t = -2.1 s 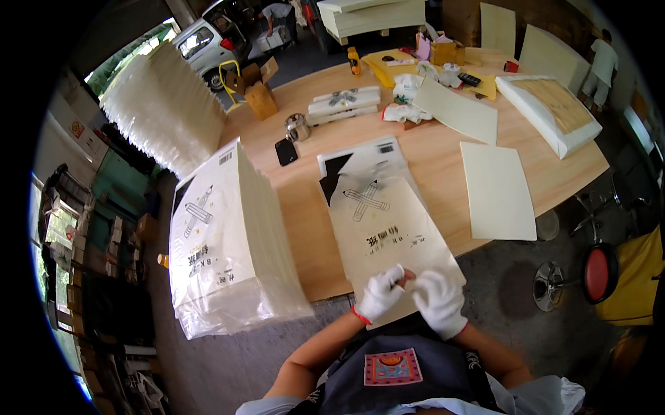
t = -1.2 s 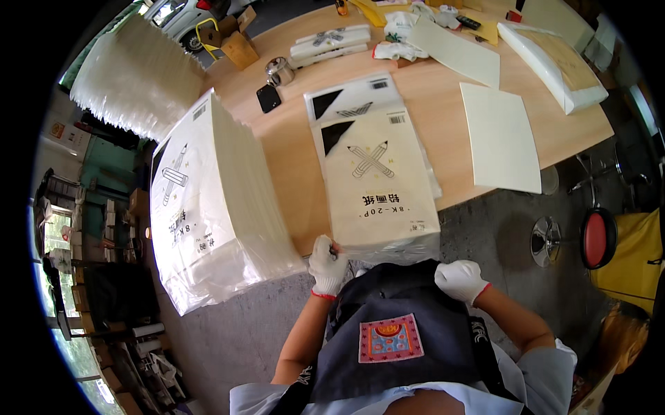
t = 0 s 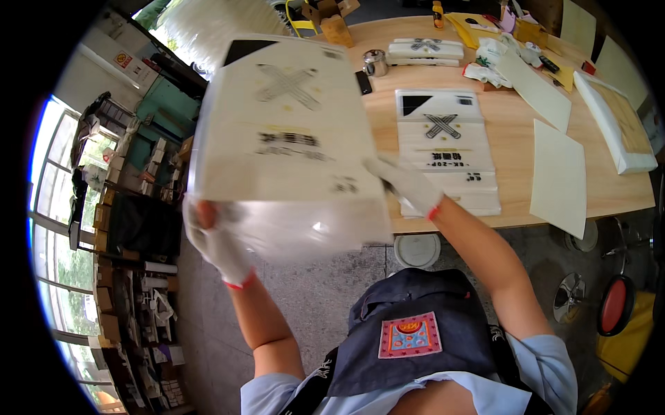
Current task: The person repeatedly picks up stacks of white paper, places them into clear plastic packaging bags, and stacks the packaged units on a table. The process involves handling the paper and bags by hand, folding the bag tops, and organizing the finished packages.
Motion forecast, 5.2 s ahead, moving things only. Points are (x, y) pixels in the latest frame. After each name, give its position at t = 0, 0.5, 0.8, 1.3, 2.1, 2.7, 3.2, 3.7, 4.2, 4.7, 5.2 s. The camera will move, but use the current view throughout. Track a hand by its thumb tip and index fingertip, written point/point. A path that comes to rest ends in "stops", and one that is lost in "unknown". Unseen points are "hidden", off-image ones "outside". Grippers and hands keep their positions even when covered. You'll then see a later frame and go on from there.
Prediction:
paper pack in printed clear plastic bag: (289, 135) (272, 142) stops
printed clear plastic bag: (445, 150) (445, 150) (452, 149) (457, 151) (505, 172) (450, 155) (451, 161) (481, 169) (449, 129) (464, 160) (453, 192)
thin stack of white paper: (559, 176) (559, 176) (559, 176) (559, 176) (559, 176) (561, 179) (532, 211) (536, 202) (482, 206) (471, 186) (451, 210)
left hand: (216, 200)/(217, 188) (326, 245)/(330, 247) (442, 205)/(436, 203) (438, 181)/(440, 183) (497, 257)/(517, 249) (494, 206)/(496, 204) (490, 207)/(491, 197) (496, 204)/(500, 173) (461, 241)/(471, 213) (479, 213)/(489, 208) (395, 247)/(388, 249)
right hand: (368, 164)/(364, 175) (380, 211)/(383, 224) (457, 254)/(454, 262) (458, 212)/(450, 215) (465, 225)/(470, 208) (548, 223)/(551, 202) (542, 240)/(541, 233) (528, 230)/(529, 233) (495, 209)/(494, 206) (459, 234)/(463, 212) (494, 255)/(498, 256)

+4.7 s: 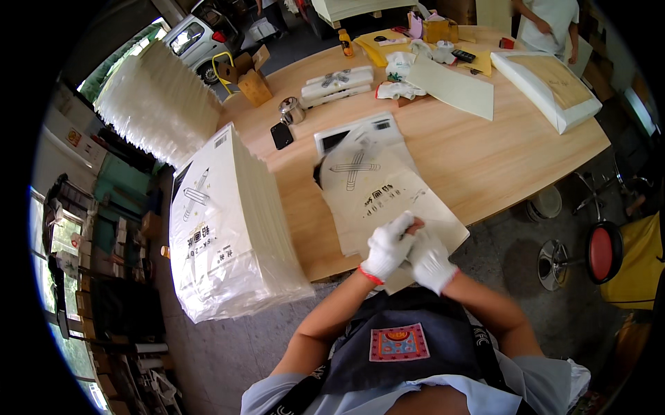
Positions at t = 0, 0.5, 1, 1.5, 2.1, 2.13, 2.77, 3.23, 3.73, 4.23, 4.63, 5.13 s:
printed clear plastic bag: (374, 192) (379, 222) (380, 222) (363, 215) (204, 229) (204, 226) stops
thin stack of white paper: (392, 213) (383, 238) (378, 214) (362, 213) (201, 222) stops
left hand: (410, 233)/(419, 225) (346, 285)/(339, 289) (350, 313)/(345, 311) (343, 261)/(335, 262) (183, 280)/(180, 272) (183, 280)/(180, 269) (274, 308)/(278, 302) (343, 232)/(350, 219) (358, 224)/(371, 211) (357, 277)/(364, 262) (340, 248)/(337, 236) (362, 193)/(364, 201)
right hand: (399, 257)/(397, 236) (443, 264)/(448, 264) (451, 289)/(458, 293) (414, 261)/(406, 258) (250, 217)/(264, 203) (247, 207)/(258, 188) (315, 300)/(301, 291) (366, 227)/(356, 231) (375, 209)/(365, 219) (375, 205)/(370, 216) (372, 179)/(358, 177) (388, 198)/(369, 202)

